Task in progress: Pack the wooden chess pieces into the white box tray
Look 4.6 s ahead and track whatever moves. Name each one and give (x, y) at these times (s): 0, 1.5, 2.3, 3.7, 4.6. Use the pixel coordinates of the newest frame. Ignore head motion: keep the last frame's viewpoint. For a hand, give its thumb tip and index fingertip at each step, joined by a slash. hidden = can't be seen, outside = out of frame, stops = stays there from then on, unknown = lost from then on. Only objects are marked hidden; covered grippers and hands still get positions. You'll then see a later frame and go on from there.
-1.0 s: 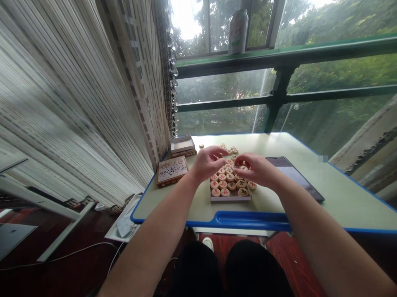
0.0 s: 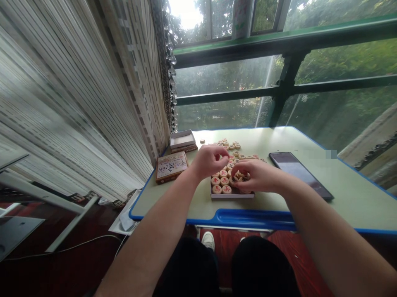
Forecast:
round wooden chess piece: hidden hidden hidden (216, 144) (214, 154)
left hand: (226, 158)/(229, 161) (201, 154)/(209, 148) (219, 145)/(220, 153) (219, 142)/(216, 147) (217, 160)/(211, 153)
right hand: (237, 183)/(234, 179) (245, 158)/(243, 160) (240, 149)/(239, 144) (238, 142)/(237, 138) (216, 154)/(214, 149)

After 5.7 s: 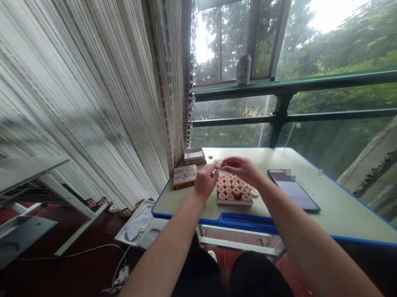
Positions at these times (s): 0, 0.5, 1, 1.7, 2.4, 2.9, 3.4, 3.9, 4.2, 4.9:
round wooden chess piece: (220, 165) (244, 195) (240, 196) (239, 193) (239, 194) (240, 195) (239, 196) stops
left hand: (218, 170)/(218, 162) (212, 169)/(214, 166) (222, 179)/(227, 178) (233, 195)/(240, 195) (234, 195)/(240, 195) (237, 200)/(239, 200) (237, 199)/(237, 201) (236, 194)/(240, 190) (224, 174)/(227, 165) (216, 161)/(218, 153)
right hand: (223, 169)/(222, 164) (241, 201)/(239, 196) (239, 200)/(238, 195) (245, 197)/(241, 197) (241, 202)/(236, 199) (242, 202)/(237, 202) (242, 201)/(240, 204) (242, 201)/(239, 200) (243, 198)/(240, 199) (242, 188)/(241, 178)

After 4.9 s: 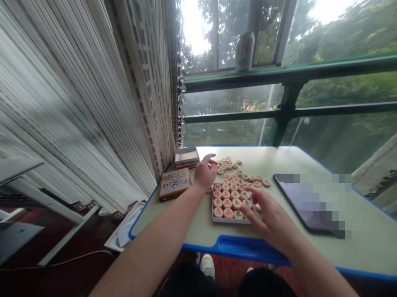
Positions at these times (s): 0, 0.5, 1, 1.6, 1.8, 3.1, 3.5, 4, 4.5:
round wooden chess piece: hidden hidden hidden (208, 171) (209, 173) (232, 167) (230, 165) (231, 167) (234, 170)
left hand: (212, 167)/(214, 156) (204, 166)/(214, 162) (204, 174)/(214, 170) (205, 177)/(207, 174) (209, 178)/(211, 175) (232, 172)/(232, 165) (231, 171)/(231, 162) (231, 172)/(233, 163) (229, 177)/(233, 169)
right hand: (244, 207)/(243, 191) (241, 172)/(237, 169) (238, 168)/(235, 168) (234, 169)/(232, 173) (233, 170)/(233, 175) (233, 166)/(229, 168) (233, 171)/(227, 164) (232, 172)/(228, 166) (235, 181)/(234, 174)

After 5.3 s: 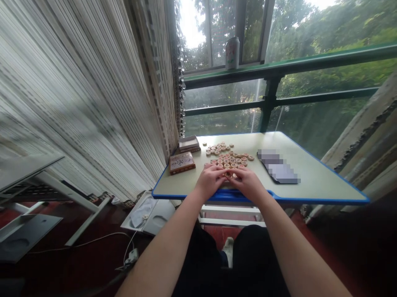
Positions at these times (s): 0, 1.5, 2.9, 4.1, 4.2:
left hand: (226, 178)/(229, 171) (229, 181)/(228, 177) (204, 175)/(211, 167) (191, 163)/(205, 153) (194, 164)/(206, 154)
right hand: (229, 178)/(225, 172) (231, 178)/(228, 175) (241, 173)/(239, 176) (267, 161)/(250, 150) (265, 161)/(248, 148)

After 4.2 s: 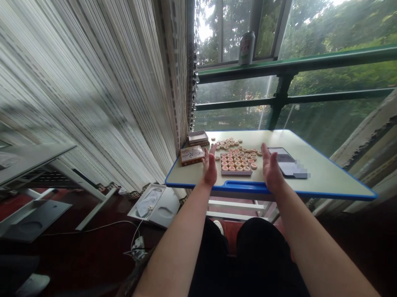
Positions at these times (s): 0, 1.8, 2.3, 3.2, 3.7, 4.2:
right hand: (278, 153)/(260, 142) (197, 151)/(198, 152) (200, 156)/(199, 153) (195, 158)/(198, 159) (198, 161)/(201, 156) (195, 161)/(196, 163)

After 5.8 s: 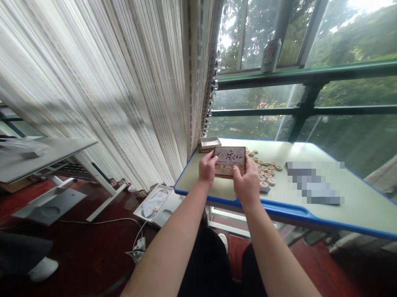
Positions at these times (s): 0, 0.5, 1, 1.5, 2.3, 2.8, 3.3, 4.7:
printed chess box lid: (230, 161) (251, 169) (248, 171) (247, 172) (247, 173) (248, 173) (248, 178) (252, 175)
left hand: (215, 157)/(219, 151) (238, 157)/(241, 165) (234, 167)/(237, 162) (234, 167)/(237, 160) (234, 171)/(235, 163) (234, 170)/(237, 163) (236, 170)/(234, 165) (249, 179)/(242, 158)
right hand: (236, 166)/(243, 154) (263, 170)/(265, 163) (261, 171)/(261, 167) (259, 172)/(260, 168) (257, 173)/(261, 168) (259, 169)/(261, 169) (259, 177)/(260, 177) (262, 175)/(259, 171)

